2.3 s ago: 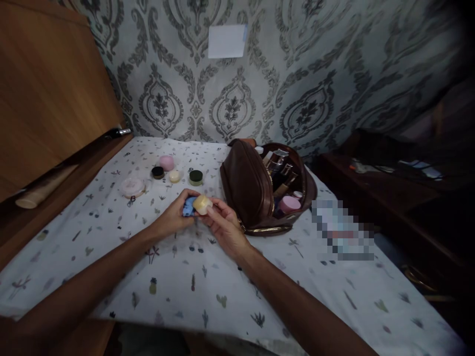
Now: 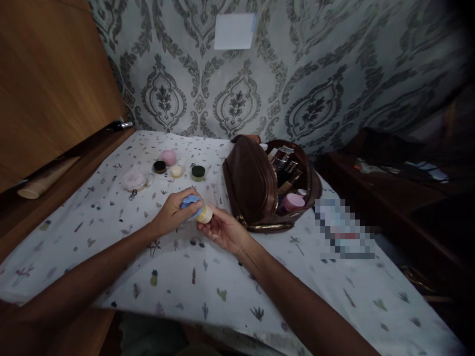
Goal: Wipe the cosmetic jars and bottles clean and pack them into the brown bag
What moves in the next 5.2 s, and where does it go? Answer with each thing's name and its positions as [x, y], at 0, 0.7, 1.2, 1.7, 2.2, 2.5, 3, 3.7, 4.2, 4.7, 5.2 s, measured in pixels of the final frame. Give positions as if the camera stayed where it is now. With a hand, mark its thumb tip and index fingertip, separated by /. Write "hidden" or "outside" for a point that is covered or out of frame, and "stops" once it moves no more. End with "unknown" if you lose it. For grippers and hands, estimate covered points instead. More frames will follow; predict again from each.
blue cloth: [190, 203] [192, 202] [189, 198] [195, 211] [206, 193] [242, 208] [270, 201] [258, 202] stops
small yellow-lidded jar: [205, 214] [205, 203] [202, 205] [205, 211] [220, 196] [260, 207] [357, 197] [322, 157] [292, 168] [292, 178] [293, 187]
left hand: [202, 200]/[198, 206] [205, 205]/[203, 199] [193, 189]/[197, 189] [205, 219]/[203, 201] [222, 190]/[215, 198] [268, 186]/[247, 216] [274, 198]/[276, 194] [255, 200]/[276, 191] stops
right hand: [206, 202]/[201, 213] [203, 209]/[203, 206] [206, 206]/[205, 201] [212, 203]/[209, 208] [226, 205]/[224, 197] [266, 227]/[276, 206] [360, 207]/[377, 189] [330, 161]/[325, 144] [298, 170]/[290, 165] unknown

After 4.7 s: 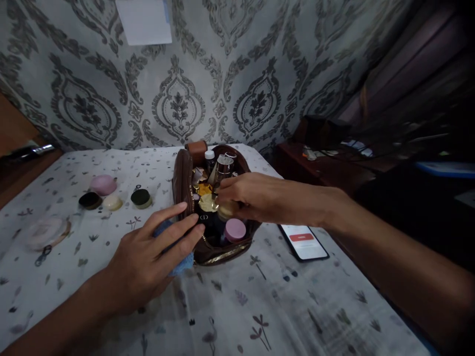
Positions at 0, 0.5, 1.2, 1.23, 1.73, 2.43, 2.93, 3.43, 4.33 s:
blue cloth: [177, 251] [178, 253] [185, 252] [184, 253] [125, 225] [95, 211] [101, 263] [103, 267] [100, 265]
small yellow-lidded jar: [225, 200] [229, 211] [229, 212] [229, 211] [224, 211] [223, 214] stops
small yellow-lidded jar: [113, 202] [113, 202] [113, 202] [113, 202] [113, 202] [112, 207] [131, 245] [133, 254] [138, 254]
left hand: [173, 249]/[201, 229] [175, 247]/[202, 228] [179, 242]/[206, 226] [179, 243]/[207, 226] [128, 221]/[139, 205] [108, 212]/[110, 201] [118, 263]/[124, 239] [113, 264]/[126, 256] [87, 237]/[108, 251]

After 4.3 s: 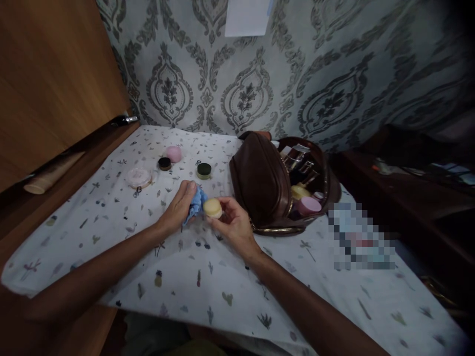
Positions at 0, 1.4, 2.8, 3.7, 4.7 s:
blue cloth: [197, 203] [202, 208] [199, 209] [195, 204] [202, 212]
left hand: [196, 180]/[198, 197] [213, 212]/[213, 203] [217, 217]/[207, 209] [207, 194]/[202, 200] [206, 196]/[210, 199]
right hand: [206, 217]/[212, 204] [215, 207]/[212, 217] [218, 203]/[209, 219] [201, 227]/[207, 211] [208, 219]/[215, 205]

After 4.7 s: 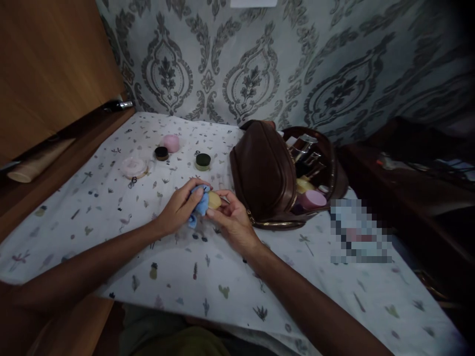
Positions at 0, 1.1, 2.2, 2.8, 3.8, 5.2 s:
blue cloth: [200, 205] [200, 212] [281, 177] [271, 184] stops
small yellow-lidded jar: [214, 201] [216, 205] [406, 151] [333, 136] hidden [287, 156]
brown leather bag: [286, 175] [286, 175] [286, 175] [292, 182] [296, 181] [301, 180]
left hand: [204, 187]/[208, 190] [214, 189]/[203, 205] [289, 185]/[306, 182] [276, 189]/[293, 185] [277, 192]/[293, 186] [274, 191]/[304, 177]
right hand: [206, 212]/[214, 197] [206, 212]/[218, 202] [395, 162]/[421, 134] [332, 142]/[329, 128] [280, 165]/[273, 150] [292, 140]/[282, 147]

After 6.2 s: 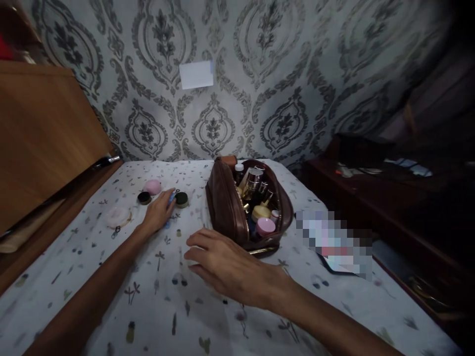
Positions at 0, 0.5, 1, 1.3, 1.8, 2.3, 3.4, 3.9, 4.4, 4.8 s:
blue cloth: [172, 197] [148, 198] [172, 233] [168, 235] [186, 250] [186, 251] [176, 241] [170, 240] [179, 238] [174, 244]
black-lidded amber jar: [144, 198] [166, 208] [191, 221] [190, 229] hidden hidden [187, 242] [187, 243] [196, 236] [190, 240]
left hand: [173, 199]/[174, 189] [149, 201]/[147, 193] [184, 228]/[187, 211] [179, 229]/[180, 209] [186, 252]/[192, 232] [183, 240]/[185, 243] [181, 229]/[175, 239] [181, 230]/[175, 240] [176, 228]/[188, 221] [174, 225]/[190, 224]
right hand: [190, 267]/[190, 270] [170, 259]/[165, 256] [192, 230]/[190, 225] [190, 235]/[192, 229] [186, 243]/[187, 246] [186, 245]/[185, 248] [175, 258]/[189, 238] [173, 263]/[183, 240] [181, 249]/[192, 235] [179, 253]/[185, 237]

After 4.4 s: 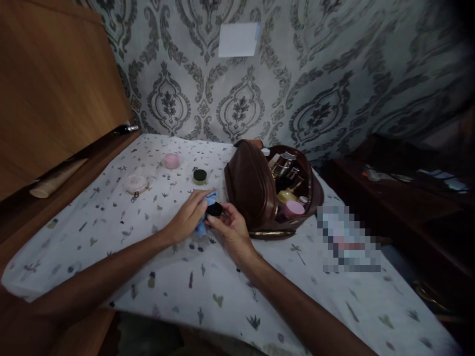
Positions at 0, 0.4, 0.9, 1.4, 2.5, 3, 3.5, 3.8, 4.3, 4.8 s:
blue cloth: [206, 208] [199, 212] [203, 211] [201, 211] [191, 212] [195, 216] [197, 222] [198, 226] [203, 209] [243, 193]
black-lidded amber jar: [215, 212] [209, 213] [214, 208] [219, 207] [204, 216] [215, 213] [211, 215] [217, 215] [221, 210] [265, 202]
left hand: [206, 197]/[214, 194] [204, 194]/[215, 197] [211, 203]/[207, 207] [212, 206]/[204, 208] [208, 198]/[198, 209] [214, 204]/[206, 212] unknown
right hand: [208, 217]/[215, 208] [208, 219]/[210, 208] [208, 218]/[216, 205] [212, 213]/[222, 207] [202, 229]/[209, 211] [207, 221]/[212, 207] [204, 225]/[210, 204] [206, 223]/[214, 205] [209, 219]/[220, 203] [287, 184]/[265, 203]

